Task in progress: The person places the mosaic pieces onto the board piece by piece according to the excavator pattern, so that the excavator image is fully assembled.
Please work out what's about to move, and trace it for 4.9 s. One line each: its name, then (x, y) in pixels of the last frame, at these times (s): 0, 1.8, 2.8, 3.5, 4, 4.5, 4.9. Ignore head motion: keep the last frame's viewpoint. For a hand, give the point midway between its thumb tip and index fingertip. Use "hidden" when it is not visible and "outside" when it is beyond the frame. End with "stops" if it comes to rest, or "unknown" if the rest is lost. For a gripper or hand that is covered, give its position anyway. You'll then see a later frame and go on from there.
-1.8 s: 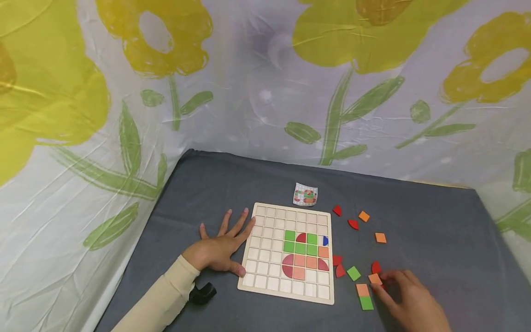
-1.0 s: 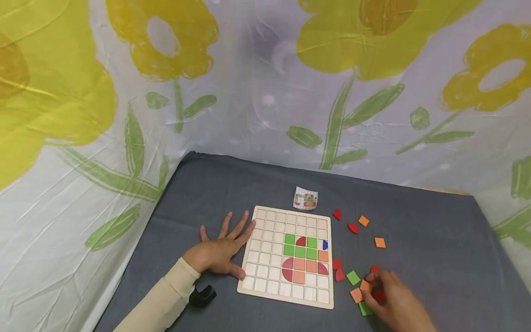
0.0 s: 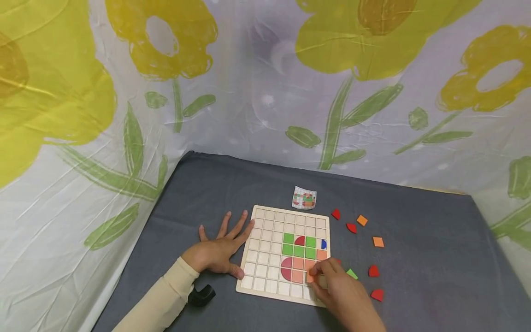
red quarter-circle tile: hidden (338, 273) (343, 278) (326, 279) (321, 280) stops
right hand: (303, 277) (328, 271) (328, 279) (314, 278) stops

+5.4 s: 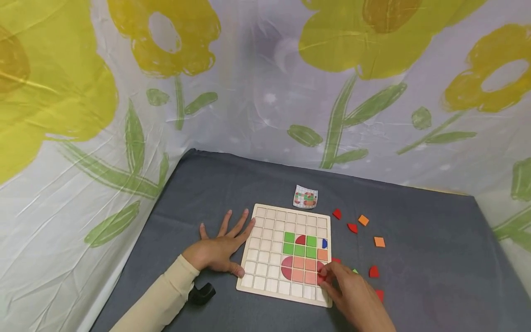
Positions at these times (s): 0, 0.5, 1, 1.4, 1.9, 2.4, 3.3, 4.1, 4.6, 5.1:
red quarter-circle tile: (374, 271) (374, 271) (374, 271) (374, 271) (372, 272) (361, 255) (298, 223) (291, 225) stops
right hand: (310, 279) (318, 274) (349, 266) (363, 270) (362, 271) (353, 254) (291, 225) (283, 228) stops

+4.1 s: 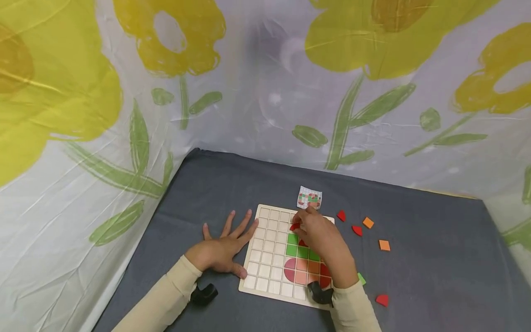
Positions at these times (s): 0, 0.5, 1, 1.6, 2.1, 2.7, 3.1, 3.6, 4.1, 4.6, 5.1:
orange square tile: (360, 298) (360, 298) (360, 298) (360, 298) (360, 298) (360, 298) (359, 297) (352, 290) (344, 272) (314, 241) (306, 232)
right hand: (287, 229) (288, 229) (289, 229) (329, 247) (361, 273) (352, 295) (348, 301) (346, 295) (338, 273) (312, 243) (304, 233)

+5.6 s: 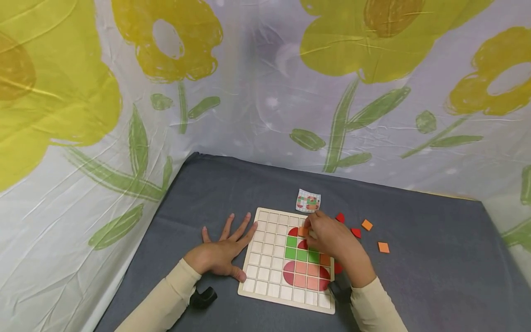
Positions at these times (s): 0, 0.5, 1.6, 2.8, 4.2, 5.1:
red quarter-circle tile: (341, 218) (341, 218) (341, 218) (341, 218) (339, 227) (315, 233)
right hand: (300, 232) (299, 232) (310, 228) (343, 224) (329, 229) (308, 234)

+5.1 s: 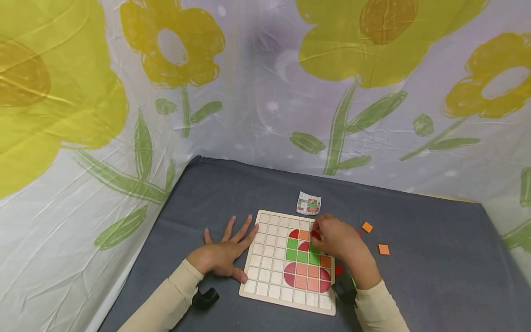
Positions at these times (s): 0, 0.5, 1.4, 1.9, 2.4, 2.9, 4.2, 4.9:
orange square tile: (383, 250) (383, 250) (383, 250) (383, 249) (384, 248) (384, 248) (359, 240) (307, 224)
right hand: (308, 235) (307, 236) (306, 235) (325, 227) (359, 232) (375, 243) (347, 242) (297, 228)

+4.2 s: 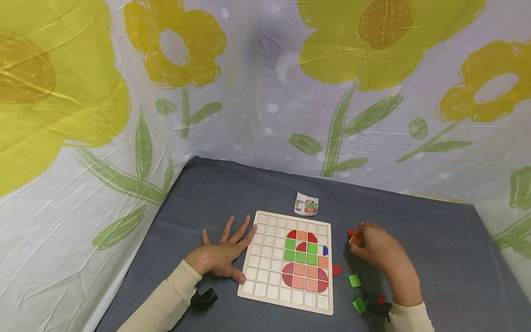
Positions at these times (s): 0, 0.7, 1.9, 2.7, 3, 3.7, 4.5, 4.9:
orange square tile: (356, 241) (305, 225) (279, 241) stops
right hand: (344, 242) (295, 229) (271, 244) (273, 242) (273, 242) (281, 241) (348, 268) (349, 277)

